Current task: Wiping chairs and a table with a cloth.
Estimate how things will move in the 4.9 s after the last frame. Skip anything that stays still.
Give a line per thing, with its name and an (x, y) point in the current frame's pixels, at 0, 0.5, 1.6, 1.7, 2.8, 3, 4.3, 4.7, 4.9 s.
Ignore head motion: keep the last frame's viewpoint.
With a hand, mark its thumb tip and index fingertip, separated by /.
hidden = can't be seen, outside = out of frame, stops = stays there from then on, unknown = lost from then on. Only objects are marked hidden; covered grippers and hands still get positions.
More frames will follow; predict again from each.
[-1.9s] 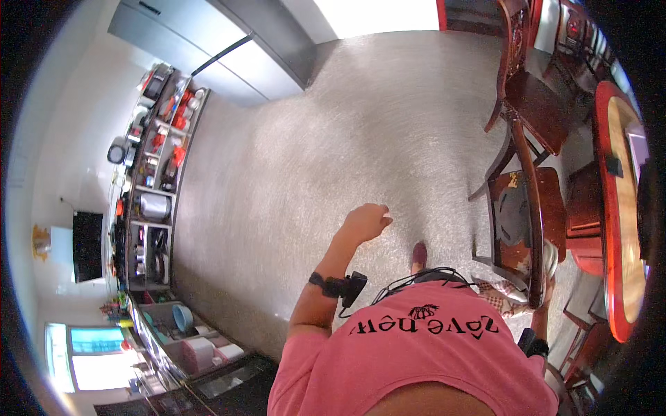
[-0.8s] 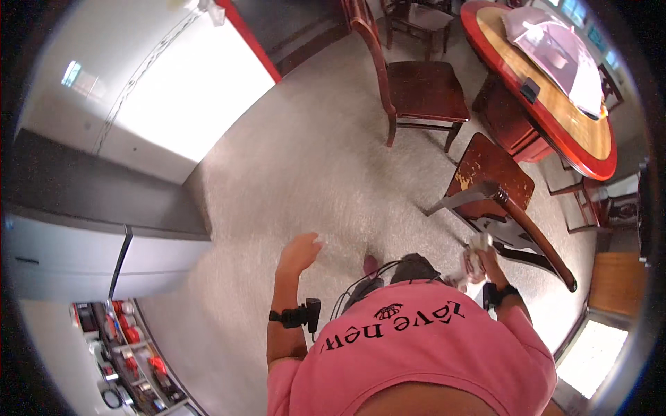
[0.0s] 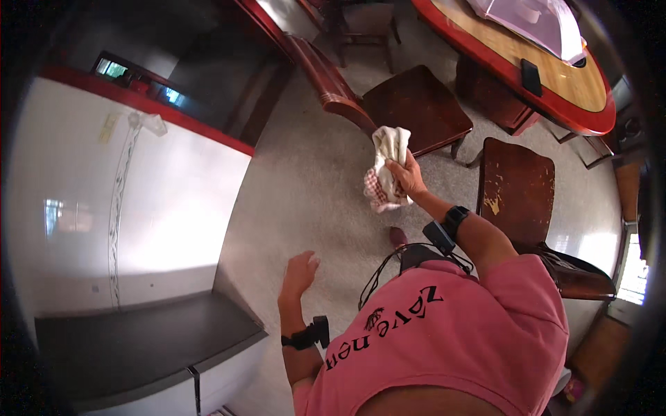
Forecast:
white cloth with red checkered pattern: (387, 168) (387, 159) (392, 152) (389, 147) (378, 137) (380, 141) (377, 137) (384, 148) (374, 132)
left hand: (317, 260)/(312, 254) (310, 95)/(308, 91) (347, 82)/(348, 83) stops
right hand: (388, 161)/(391, 146) (386, 157)/(394, 142) (384, 156)/(392, 148) (381, 154)/(390, 144) (363, 147)/(379, 129) (367, 149)/(379, 131) (361, 145)/(380, 124) (370, 151)/(389, 132) (357, 142)/(377, 119)

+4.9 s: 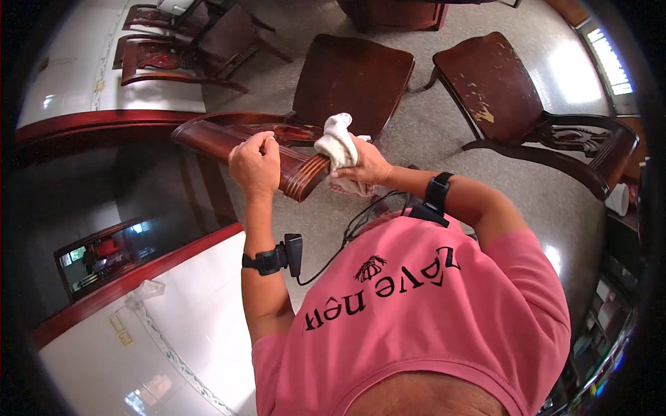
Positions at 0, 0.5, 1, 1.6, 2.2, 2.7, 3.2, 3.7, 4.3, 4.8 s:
white cloth with red checkered pattern: (341, 152) (360, 152) (343, 152) (344, 152) (357, 152) (346, 151) (350, 152) (330, 151) (293, 163) (394, 138)
left hand: (268, 138)/(269, 134) (267, 138)/(269, 134) (268, 138)/(270, 134) (269, 138)/(270, 135) (268, 138)/(269, 134) (269, 137)/(271, 133) (269, 137)/(269, 133) (265, 130)/(263, 129) (258, 134)/(268, 132) (258, 125)/(267, 130)
right hand: (335, 177)/(333, 136) (350, 166)/(350, 138) (343, 171)/(335, 137) (342, 173)/(338, 137) (348, 166)/(346, 133) (337, 175)/(338, 135) (343, 170)/(340, 143) (330, 159)/(326, 142) (301, 181)/(293, 156) (376, 142)/(386, 135)

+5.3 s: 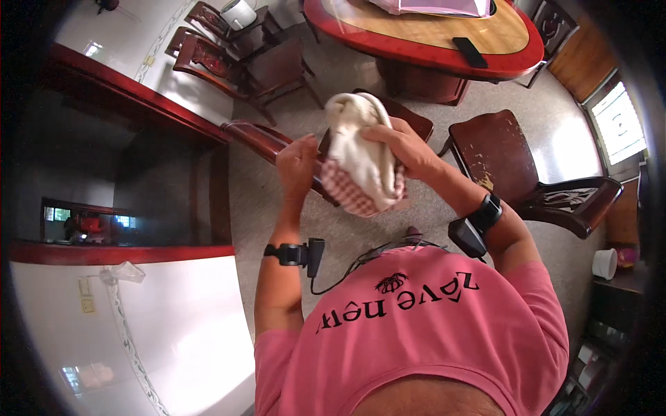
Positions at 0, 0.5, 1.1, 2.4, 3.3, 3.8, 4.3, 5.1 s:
white cloth with red checkered pattern: (360, 156) (278, 175) (300, 151) (274, 143) (317, 157) (259, 130) (280, 137) (273, 133)
left hand: (302, 143)/(307, 147) (257, 179)/(231, 142) (299, 158)/(285, 140) (258, 142)/(255, 134) (298, 172)/(294, 156) (245, 133)/(238, 125) (270, 146)/(262, 136) (258, 139)/(252, 129)
right hand: (361, 137)/(353, 142) (284, 159)/(280, 151) (325, 207)/(319, 181) (326, 217)/(311, 190) (323, 215)/(313, 189) (324, 214)/(313, 188) (325, 210)/(315, 183) (324, 210)/(316, 183)

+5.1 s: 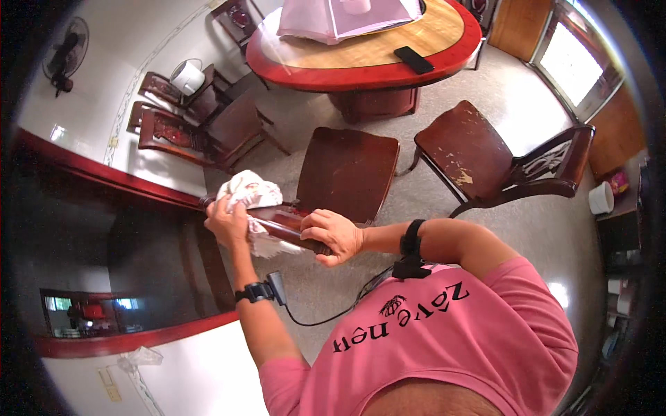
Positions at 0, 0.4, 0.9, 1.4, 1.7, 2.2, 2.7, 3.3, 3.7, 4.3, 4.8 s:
white cloth with red checkered pattern: (250, 197) (229, 192) (264, 200) (278, 206) (240, 194) (274, 205) (284, 204) (288, 201) (307, 221) (274, 306) (251, 301)
left hand: (237, 206)/(228, 197) (216, 197)/(208, 190) (257, 215)/(246, 204) (269, 222)/(254, 210) (230, 202)/(220, 194) (272, 215)/(257, 204) (282, 210)/(267, 197) (294, 217)/(277, 205) (307, 248)/(297, 235) (262, 308)/(259, 300) (243, 305)/(241, 296)
right hand: (319, 260)/(304, 236) (319, 262)/(303, 239) (319, 260)/(304, 236) (321, 259)/(307, 236) (324, 257)/(309, 234) (327, 253)/(312, 229) (337, 246)/(323, 221) (341, 242)/(330, 214) (338, 242)/(325, 214) (350, 243)/(343, 209) (404, 217)/(406, 190)

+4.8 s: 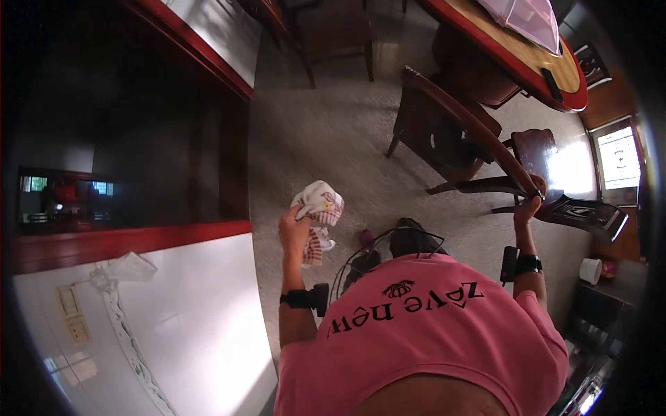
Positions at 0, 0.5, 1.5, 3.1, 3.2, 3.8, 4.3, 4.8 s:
white cloth with red checkered pattern: (316, 215) (297, 162) (270, 15) (252, 7) (252, 6) (257, 0) stops
left hand: (305, 218)/(302, 206) (286, 162)/(284, 151) (256, 18)/(256, 9) (247, 8)/(242, 0) (247, 7)/outside stops
right hand: (539, 197)/(532, 176) (543, 228)/(536, 197) (423, 225)/(420, 228) (361, 66)/(361, 75) (360, 69)/(360, 77) (357, 47)/(364, 61) (354, 47)/(353, 58) (356, 52)/(353, 54)

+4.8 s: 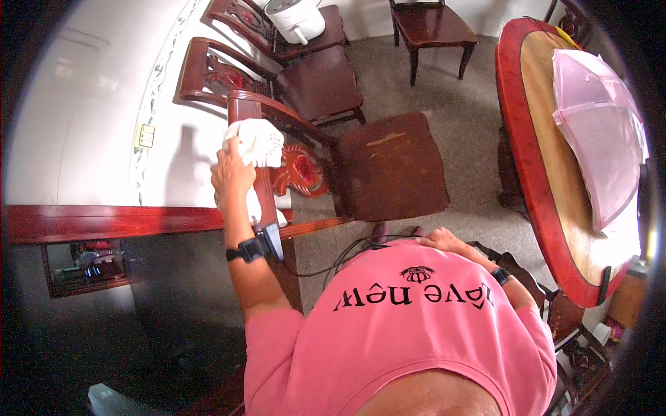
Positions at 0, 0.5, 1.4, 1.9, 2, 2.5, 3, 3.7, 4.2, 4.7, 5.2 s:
white cloth with red checkered pattern: (254, 149) (253, 132) (257, 135) (255, 128) (256, 133) (257, 134) (257, 155) (257, 141) (259, 170) (254, 134) (256, 164)
left hand: (249, 162)/(236, 143) (242, 138)/(230, 121) (246, 142)/(235, 125) (246, 139)/(238, 119) (248, 145)/(240, 125) (247, 145)/(234, 127) (250, 169)/(237, 147) (247, 153)/(235, 135) (253, 185)/(240, 164) (246, 145)/(232, 127) (249, 180)/(234, 157)
right hand: (420, 246)/(415, 243) (386, 237)/(389, 254) (386, 242)/(384, 251) (410, 245)/(417, 250) (414, 244)/(422, 251) (423, 247)/(434, 251) (415, 245)/(414, 249) (432, 252)/(432, 252) (435, 245)/(442, 258) (439, 248)/(445, 258) (430, 250)/(426, 244)

